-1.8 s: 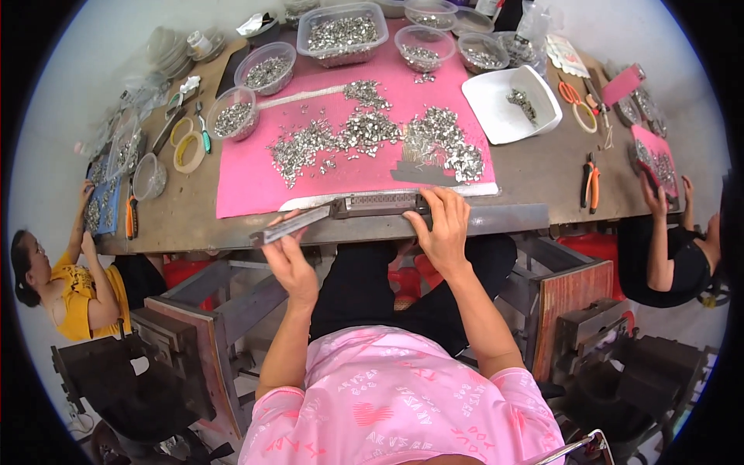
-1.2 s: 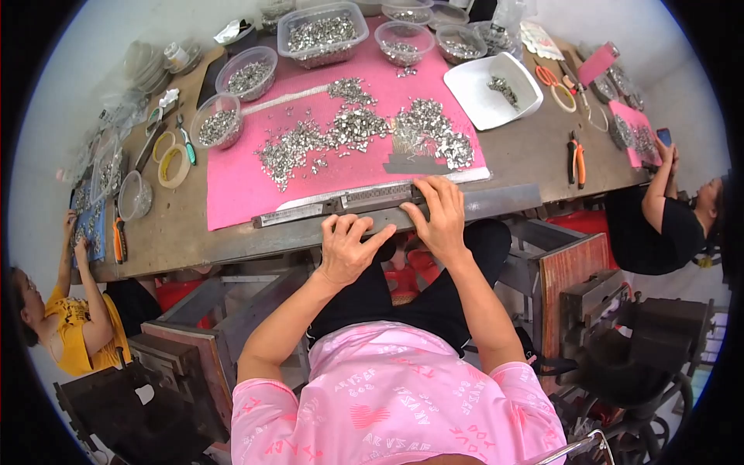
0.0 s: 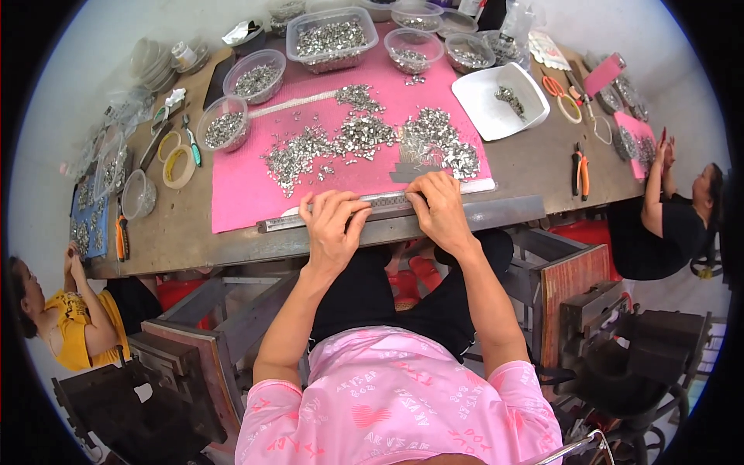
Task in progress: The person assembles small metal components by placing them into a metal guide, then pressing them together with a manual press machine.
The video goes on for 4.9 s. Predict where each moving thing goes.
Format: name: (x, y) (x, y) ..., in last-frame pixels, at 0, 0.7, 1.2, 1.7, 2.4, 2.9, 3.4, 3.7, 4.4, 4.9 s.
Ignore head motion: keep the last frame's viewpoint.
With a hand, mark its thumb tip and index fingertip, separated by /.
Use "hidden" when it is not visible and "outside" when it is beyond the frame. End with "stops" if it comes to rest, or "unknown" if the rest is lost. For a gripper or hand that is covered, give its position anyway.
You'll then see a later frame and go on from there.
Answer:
strip of assembled metal links: (385, 201) (389, 199) (388, 198) (389, 199) (384, 201) (390, 191) (458, 169) hidden hidden hidden
left hand: (364, 213)/(363, 202) (369, 208)/(368, 198) (364, 200)/(364, 199) (363, 202)/(363, 196) (359, 214)/(362, 190) (363, 211)/(364, 199) (358, 208)/(359, 199) (384, 183)/(387, 176) (421, 156)/(420, 152) (391, 177)/(391, 174)
right hand: (412, 195)/(413, 191) (414, 190)/(416, 189) (414, 191)/(415, 190) (415, 192)/(416, 193) (416, 199)/(416, 194) (421, 180)/(421, 177) (469, 158)/(468, 151) (443, 168)/(442, 163) (447, 181)/(447, 176) (445, 178)/(446, 174)

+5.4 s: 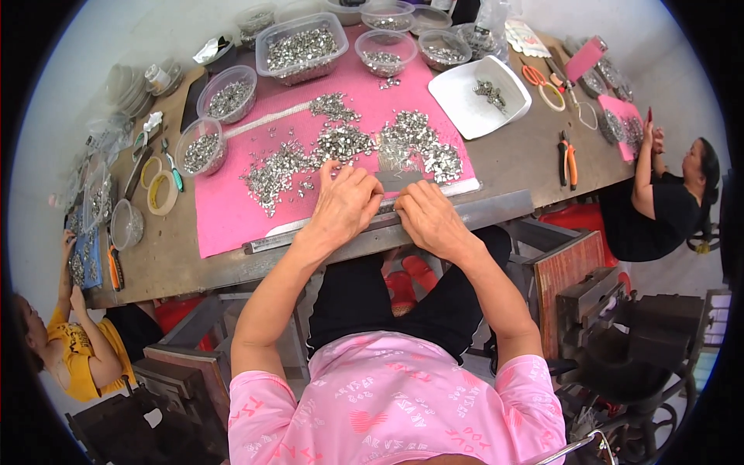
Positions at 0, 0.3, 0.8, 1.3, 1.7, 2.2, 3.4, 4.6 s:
left hand: (378, 198)/(377, 193) (383, 211)/(382, 205) (397, 170)/(397, 168) (406, 154)/(401, 150) (406, 156)/(404, 150) (403, 154)/(404, 148) (371, 186)/(375, 181) (363, 189)/(362, 185)
right hand: (403, 212)/(402, 207) (411, 208)/(409, 201) (424, 198)/(423, 191) (429, 183)/(429, 176) (423, 161)/(424, 158) (426, 161)/(427, 158) (408, 186)/(408, 183) (411, 199)/(410, 194)

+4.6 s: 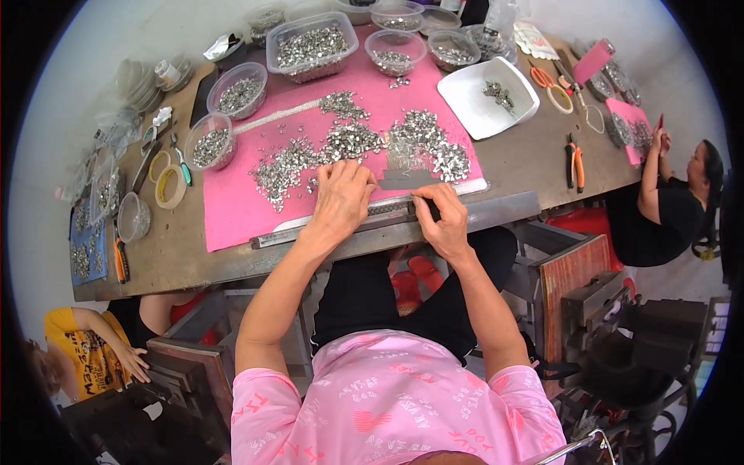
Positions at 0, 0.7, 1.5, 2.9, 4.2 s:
left hand: (371, 188)/(371, 183) (373, 186)/(371, 181) (383, 212)/(382, 205) (308, 199)/(305, 193) (334, 214)/(332, 209)

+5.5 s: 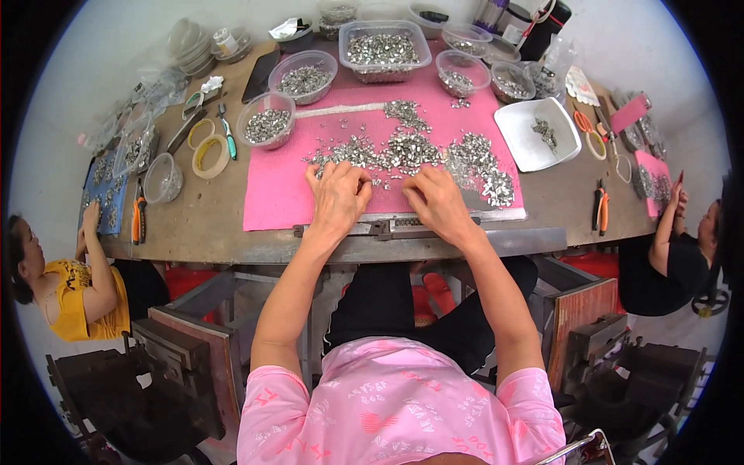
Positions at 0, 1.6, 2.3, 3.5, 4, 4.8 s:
left hand: (366, 183)/(365, 180) (407, 224)/(405, 219) (377, 194)/(380, 187) (366, 169)/(365, 164) (368, 170)/(367, 166) (414, 226)/(414, 221)
right hand: (406, 196)/(408, 192) (409, 179)/(410, 175) (425, 227)/(424, 221) (391, 182)/(389, 177) (392, 180)/(394, 176) (431, 226)/(433, 221)

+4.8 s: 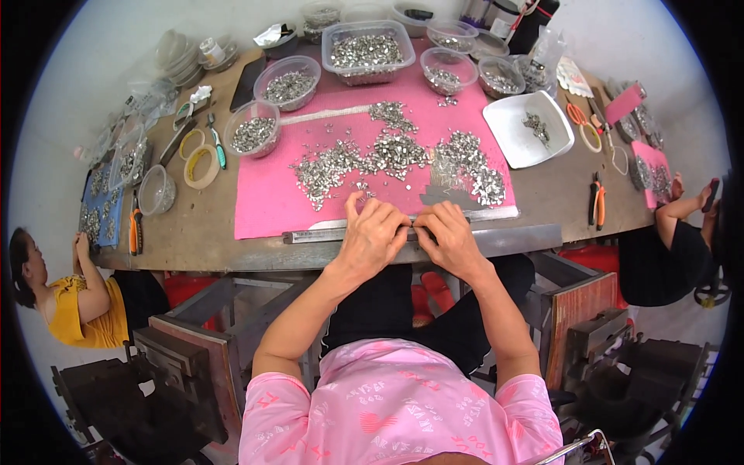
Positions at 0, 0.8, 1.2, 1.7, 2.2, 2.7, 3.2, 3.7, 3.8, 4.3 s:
left hand: (404, 228)/(403, 223) (372, 202)/(373, 188) (378, 219)/(372, 192) (389, 212)/(371, 178) (373, 225)/(365, 200) (362, 188)/(363, 180) (358, 190)/(356, 183) (371, 186)/(368, 180) (371, 185)/(369, 181) (398, 212)/(396, 208)
right hand: (421, 228)/(422, 223) (381, 185)/(362, 160) (383, 188)/(362, 156) (401, 199)/(379, 167) (418, 198)/(405, 183) (385, 184)/(388, 179) (388, 184)/(389, 178) (392, 183)/(390, 179) (391, 182)/(390, 179) (418, 187)/(421, 185)

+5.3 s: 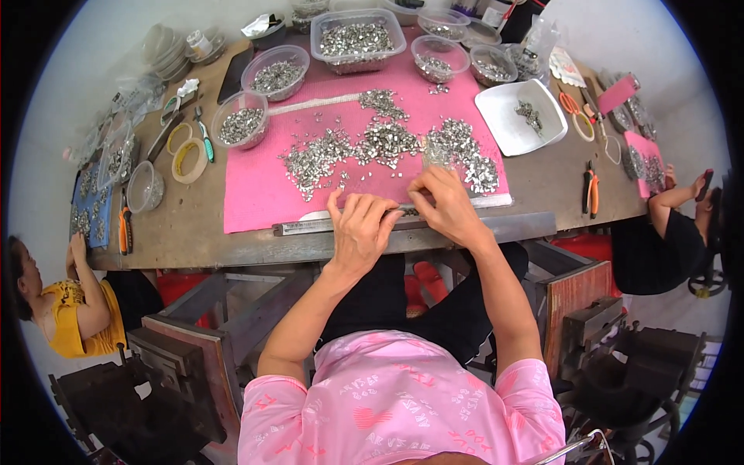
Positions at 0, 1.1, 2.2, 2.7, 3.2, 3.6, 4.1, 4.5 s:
left hand: (398, 213)/(392, 205) (403, 223)/(387, 201) (374, 220)/(368, 194) (363, 185)/(356, 156) (368, 201)/(370, 185) (369, 184)/(366, 180) (370, 185)/(366, 181) (370, 164)/(368, 160)
right hand: (413, 196)/(414, 192) (441, 219)/(445, 201) (437, 220)/(443, 201) (398, 184)/(394, 162) (423, 190)/(415, 178) (406, 176)/(406, 169) stops

